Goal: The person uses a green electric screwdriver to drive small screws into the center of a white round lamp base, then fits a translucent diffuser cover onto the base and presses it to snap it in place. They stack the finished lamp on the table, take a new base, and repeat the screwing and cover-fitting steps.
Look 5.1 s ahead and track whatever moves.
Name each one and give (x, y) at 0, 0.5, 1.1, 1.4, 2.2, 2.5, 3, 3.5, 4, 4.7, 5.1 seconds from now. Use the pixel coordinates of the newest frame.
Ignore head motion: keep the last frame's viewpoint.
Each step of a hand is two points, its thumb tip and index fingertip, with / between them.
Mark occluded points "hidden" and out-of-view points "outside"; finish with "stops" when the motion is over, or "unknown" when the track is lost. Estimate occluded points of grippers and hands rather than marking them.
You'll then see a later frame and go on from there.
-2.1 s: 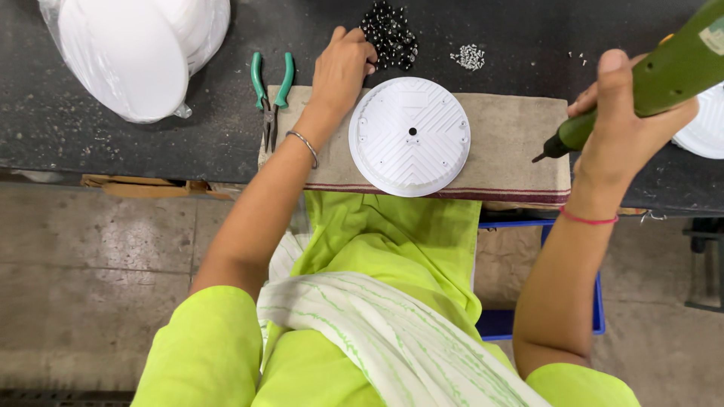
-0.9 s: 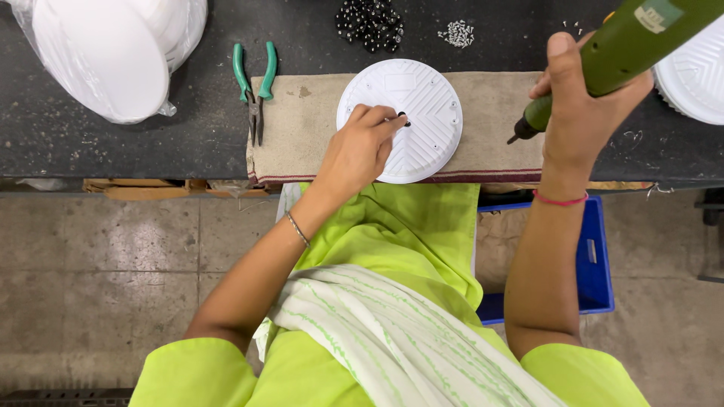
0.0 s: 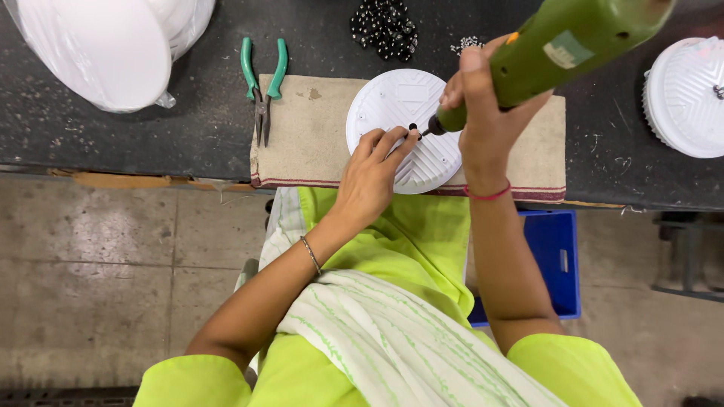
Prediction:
green electric screwdriver: (537, 59) (518, 60) (500, 55) (493, 51) (518, 57) (503, 49) (491, 42) outside stops
white round lamp base: (407, 131) (409, 132) (411, 132) (412, 133) (412, 131) (413, 134) (410, 129) (408, 128) (359, 131) (403, 136) (412, 131)
small black clip with screws: (419, 136) (418, 137) (417, 137) (418, 137) (412, 136) (412, 136) (412, 136) (412, 136) (379, 135) hidden hidden
left hand: (385, 169)/(414, 133) (390, 168)/(414, 132) (394, 167)/(413, 133) (395, 167)/(414, 135) (397, 157)/(391, 111) (401, 159)/(387, 108) (404, 166)/(371, 109) (383, 198)/(391, 192) (359, 181)/(358, 160) (357, 188)/(367, 177) (331, 147)/(353, 123)
right hand: (471, 51)/(479, 61) (469, 55)/(479, 62) (461, 49)/(468, 60) (454, 56)/(464, 65) (475, 53)/(483, 62) (466, 55)/(478, 58) (442, 43)/(456, 45) (484, 61)/(469, 64) (481, 89)/(468, 93) (461, 133)/(467, 112) (490, 141)/(504, 122)

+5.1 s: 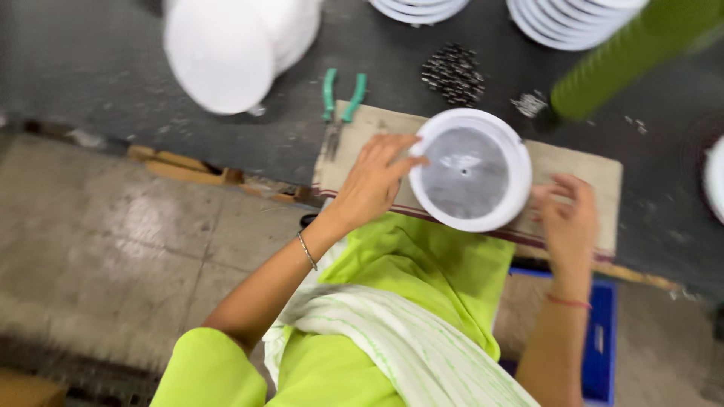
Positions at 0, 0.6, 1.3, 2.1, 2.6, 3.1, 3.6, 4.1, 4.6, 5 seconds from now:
translucent round diffuser cover: (219, 51) (206, 38) (360, 97) (425, 145) (411, 150) (415, 165) (462, 184) (481, 171) stops
left hand: (387, 174)/(413, 155) (240, 61)/(211, 11) (309, 121)/(274, 66) (356, 139)/(357, 100) (348, 162)/(352, 136) (347, 174)/(349, 153) (383, 183)/(388, 157) (421, 177)/(421, 149) (421, 173)/(423, 140) (417, 171)/(421, 130)
right hand: (539, 194)/(555, 179) (451, 231)/(448, 216) (451, 194)/(460, 167) (462, 194)/(464, 174) (466, 198)/(483, 168) (455, 196)/(466, 181) (491, 218)/(501, 196) (516, 186)/(526, 174) (509, 182)/(521, 164) (511, 185)/(523, 166)

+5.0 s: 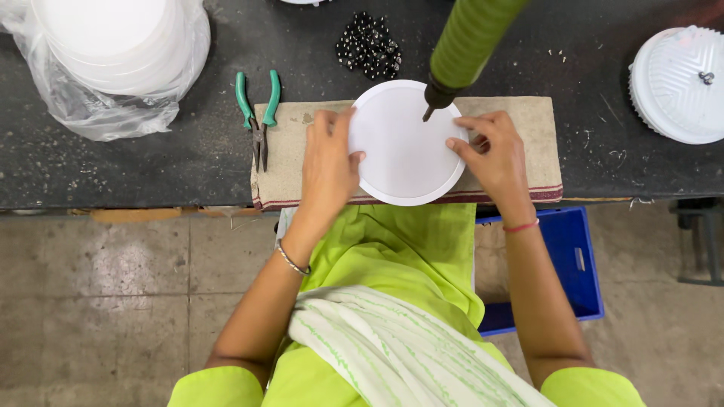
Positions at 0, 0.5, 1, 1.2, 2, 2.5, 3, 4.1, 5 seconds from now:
white round lamp base: (405, 142) (394, 156) (387, 173) (380, 189) (364, 203) (363, 200) (364, 199) (368, 197) (350, 135)
translucent round diffuser cover: (405, 142) (394, 156) (390, 189) (388, 210) hidden hidden hidden hidden (349, 144)
left hand: (359, 155)/(349, 112) (381, 133)/(345, 107) (369, 189)/(382, 162) (365, 214)/(381, 191) (361, 224)/(367, 205) (358, 224)/(368, 207) (358, 224)/(368, 207) (367, 220)/(378, 204) (326, 135)/(313, 115)
right hand: (454, 144)/(461, 122) (439, 179)/(456, 144) (412, 187)/(409, 156) (407, 208)/(402, 180) (399, 220)/(389, 196) (404, 217)/(389, 196) (399, 218)/(390, 195) (400, 216)/(397, 191) (370, 175)/(418, 120)

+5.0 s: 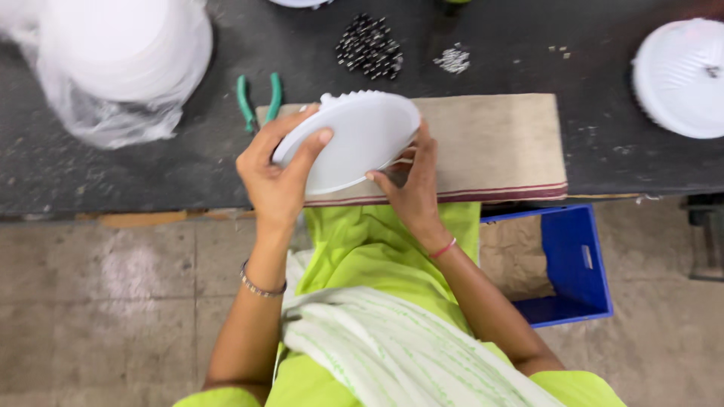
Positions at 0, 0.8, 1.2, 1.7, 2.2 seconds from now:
white round lamp base: (351, 136) (423, 180) (424, 185) (414, 191) (406, 187)
left hand: (327, 137)/(314, 117) (395, 203)/(415, 181) (400, 208)/(418, 186) (398, 211)/(410, 176) (399, 206)/(404, 165)
right hand: (373, 176)/(420, 120) (471, 65)/(474, 56) (482, 53)/(485, 44) (452, 202)/(442, 187) (446, 201)/(430, 187)

